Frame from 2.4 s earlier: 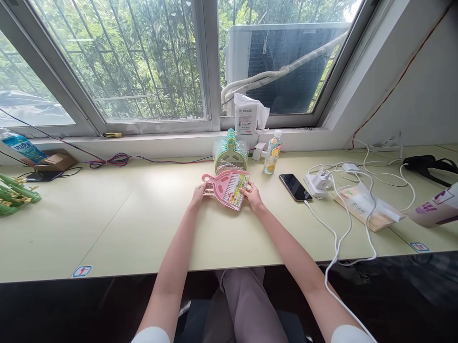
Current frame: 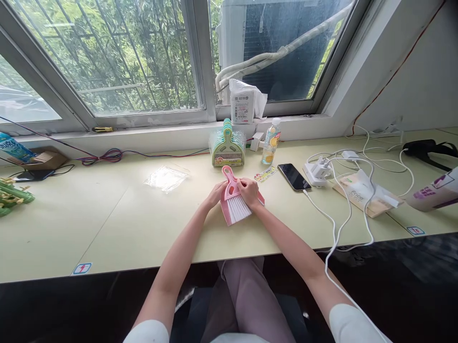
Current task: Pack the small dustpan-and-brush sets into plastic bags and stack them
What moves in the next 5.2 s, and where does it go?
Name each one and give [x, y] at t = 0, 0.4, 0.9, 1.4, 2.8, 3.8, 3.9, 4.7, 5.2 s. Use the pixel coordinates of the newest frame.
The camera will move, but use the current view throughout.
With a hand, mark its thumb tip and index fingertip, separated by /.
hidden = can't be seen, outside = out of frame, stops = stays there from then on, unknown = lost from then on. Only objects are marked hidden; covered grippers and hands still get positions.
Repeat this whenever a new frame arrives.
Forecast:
pink dustpan: [238, 201] [216, 188] [218, 196] [220, 196] [246, 193] [235, 189] [241, 185] [223, 179] [220, 178]
pink brush with white bristles: [234, 196] [255, 183] [250, 192] [253, 193] [244, 192] [235, 185] [239, 183] [221, 177] [218, 177]
colorful paper label: [265, 174] [265, 174] [265, 174] [265, 174] [265, 174] [265, 174] [265, 174] [261, 175] [248, 183]
left hand: [230, 182]/[236, 185] [203, 175]/[208, 180] [200, 179]/[204, 181] [208, 184]/[205, 186] [220, 190]/[228, 186] [229, 179]/[233, 173] [234, 183]/[232, 173] [211, 174]/[216, 174] [208, 174]/[211, 173]
right hand: [238, 179]/[239, 190] [259, 169]/[258, 180] [252, 177]/[254, 183] [251, 184]/[255, 183] [236, 190]/[237, 190] [236, 178]/[238, 177] [237, 178]/[239, 177] [250, 179]/[251, 176] [245, 182]/[246, 180]

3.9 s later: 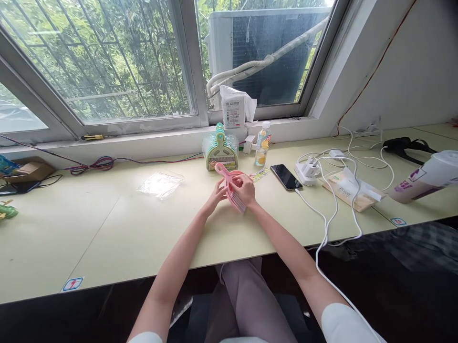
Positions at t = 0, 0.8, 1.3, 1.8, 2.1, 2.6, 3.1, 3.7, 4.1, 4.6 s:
pink dustpan: [236, 189] [218, 184] [215, 183] [224, 185] [224, 182] [221, 184] [221, 181] [223, 180] stops
pink brush with white bristles: [234, 187] [216, 182] [213, 182] [222, 184] [220, 181] [218, 182] [218, 179] [220, 178] stops
colorful paper label: [258, 175] [255, 178] [243, 186] [241, 180] [228, 187] [225, 190] [226, 185] [229, 185] stops
clear plastic bag: [160, 185] [160, 185] [160, 185] [160, 185] [160, 185] [160, 185] [160, 185] [160, 185] [168, 184] [188, 186]
left hand: [229, 186]/[227, 177] [206, 179]/[211, 178] [203, 179]/[206, 178] [218, 185]/[217, 179] [220, 187]/[218, 180] [219, 191]/[214, 177] [219, 190]/[212, 175] [208, 180]/[210, 178] [189, 191]/[191, 183] [203, 191]/[205, 186]
right hand: [232, 182]/[233, 180] [245, 182]/[245, 179] [240, 185]/[241, 183] [245, 175]/[242, 173] [220, 189]/[224, 178] [222, 189]/[224, 178] [230, 183]/[233, 177] [229, 186]/[230, 183] stops

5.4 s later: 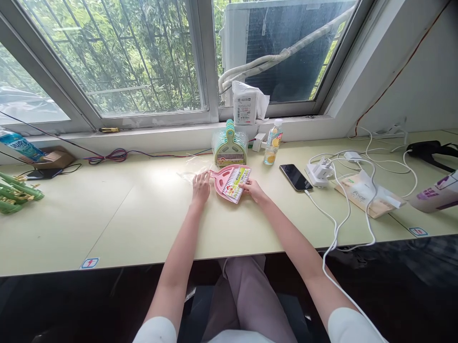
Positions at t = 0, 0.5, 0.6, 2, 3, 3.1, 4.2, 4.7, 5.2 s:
clear plastic bag: [197, 174] [199, 174] [201, 175] [217, 164] [222, 165] [221, 166] [221, 171] [221, 169] [223, 169]
left hand: [205, 183]/[211, 172] [202, 183]/[210, 171] [203, 183]/[212, 172] [214, 176]/[219, 173] [221, 184]/[223, 174] [220, 183]/[222, 173] [221, 182]/[224, 178] stops

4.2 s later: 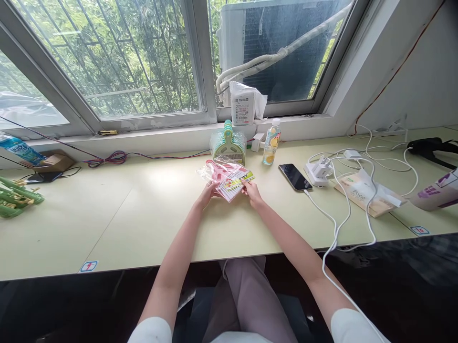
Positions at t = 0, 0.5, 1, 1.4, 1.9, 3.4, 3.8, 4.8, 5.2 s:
pink dustpan: [230, 179] [229, 178] [230, 178] [230, 178] [230, 176] [235, 169] [235, 172] [229, 177] [231, 174]
pink brush with white bristles: [227, 177] [227, 177] [227, 176] [227, 176] [228, 174] [233, 169] [233, 171] [227, 175] [228, 172]
clear plastic bag: [218, 172] [219, 170] [220, 170] [222, 170] [223, 171] [230, 167] [230, 168] [226, 172] [226, 170]
left hand: [220, 183]/[222, 179] [223, 184]/[222, 177] [223, 184]/[223, 175] [223, 185]/[223, 177] [223, 183]/[230, 181] [229, 183]/[214, 173] [223, 185]/[224, 174] [221, 184]/[223, 177] [225, 187]/[229, 180]
right hand: [239, 177]/[242, 184] [239, 179]/[239, 176] [238, 184]/[240, 178] [240, 186]/[241, 177] [239, 183]/[241, 175] [242, 181]/[247, 173] [241, 181]/[245, 174] stops

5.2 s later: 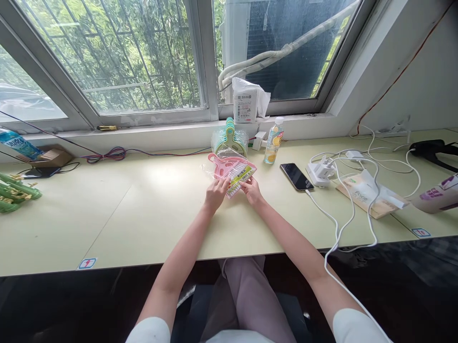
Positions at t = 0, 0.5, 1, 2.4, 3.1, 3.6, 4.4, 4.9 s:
pink dustpan: [232, 172] [231, 175] [232, 171] [231, 171] [232, 173] [233, 172] [233, 171] [221, 171]
pink brush with white bristles: [230, 171] [228, 173] [230, 169] [230, 169] [231, 171] [232, 170] [231, 169] [220, 169]
colorful paper label: [240, 177] [240, 177] [239, 177] [237, 178] [237, 178] [238, 178] [237, 178] [225, 175]
left hand: [226, 185]/[230, 178] [233, 189]/[238, 182] [223, 176]/[218, 170] [228, 183]/[223, 168] [229, 183]/[226, 170] [228, 180]/[226, 169] [228, 183]/[224, 168] [215, 180]/[215, 173]
right hand: [239, 182]/[244, 175] [239, 182]/[242, 175] [241, 181]/[244, 174] [240, 182]/[242, 175] [239, 181]/[243, 174] [240, 180]/[244, 174] [239, 181]/[243, 174] [251, 176]/[251, 168]

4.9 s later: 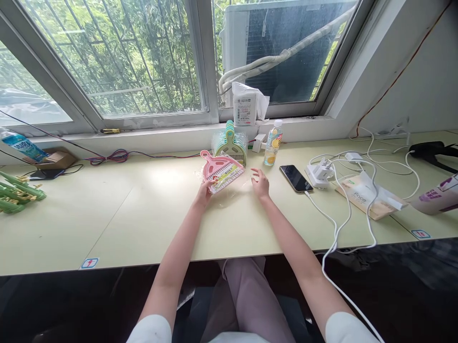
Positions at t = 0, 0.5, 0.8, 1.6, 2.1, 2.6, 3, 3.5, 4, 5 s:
pink dustpan: [221, 172] [224, 175] [227, 176] [227, 180] [231, 182] [232, 177] [229, 178] [228, 176] [232, 170] [191, 177]
pink brush with white bristles: [220, 171] [223, 173] [225, 174] [226, 178] [230, 180] [232, 175] [229, 176] [228, 174] [232, 168] [191, 175]
colorful paper label: [225, 177] [228, 180] [230, 181] [230, 187] [232, 189] [234, 183] [230, 184] [229, 183] [232, 178] [192, 182]
clear plastic bag: [221, 175] [224, 177] [227, 178] [227, 182] [230, 184] [232, 178] [229, 179] [228, 177] [232, 172] [191, 177]
left hand: [215, 181]/[215, 175] [218, 183]/[220, 175] [221, 185]/[224, 179] [222, 189]/[225, 184] [224, 194]/[229, 186] [224, 184]/[225, 178] [221, 184]/[219, 179] [220, 182]/[216, 177] [222, 183]/[221, 176] [185, 185]/[183, 182]
right hand: [250, 178]/[251, 170] [243, 177]/[242, 174] [245, 176]/[244, 175] [244, 179]/[241, 179] [244, 180]/[247, 172] [247, 179]/[250, 172] [241, 180]/[246, 172] [239, 183]/[246, 169] [242, 180]/[243, 174] [249, 178]/[249, 172]

